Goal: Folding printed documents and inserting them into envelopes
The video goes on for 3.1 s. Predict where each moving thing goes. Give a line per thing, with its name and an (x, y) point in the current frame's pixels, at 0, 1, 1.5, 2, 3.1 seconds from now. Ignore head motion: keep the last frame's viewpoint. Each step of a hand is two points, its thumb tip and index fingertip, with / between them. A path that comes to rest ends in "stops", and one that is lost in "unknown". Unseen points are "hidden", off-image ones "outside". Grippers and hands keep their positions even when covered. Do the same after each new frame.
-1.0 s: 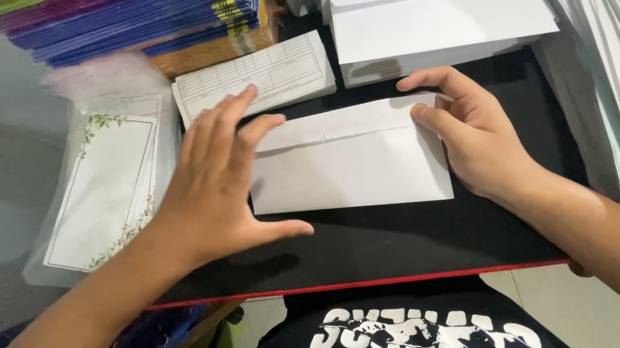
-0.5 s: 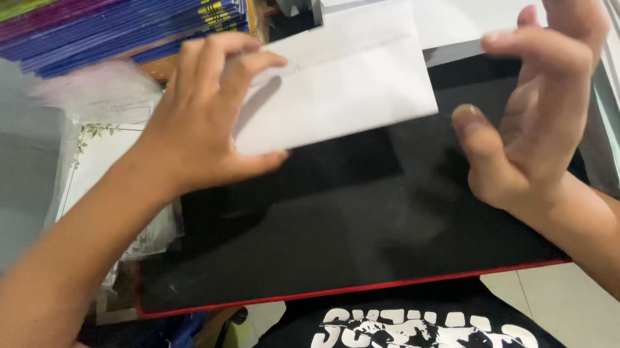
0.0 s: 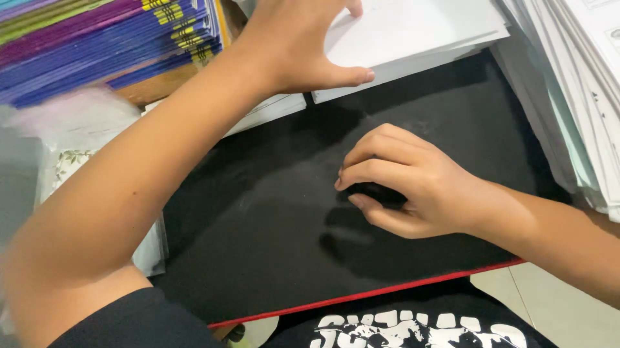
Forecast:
white envelope: (407, 17) (395, 10) hidden hidden hidden
left hand: (365, 78)/(350, 15) (434, 49)/(448, 14) unknown
right hand: (352, 191)/(342, 186) (347, 209)/(338, 206) (346, 219)/(342, 214) (355, 226)/(389, 225) (377, 113)/(404, 85)

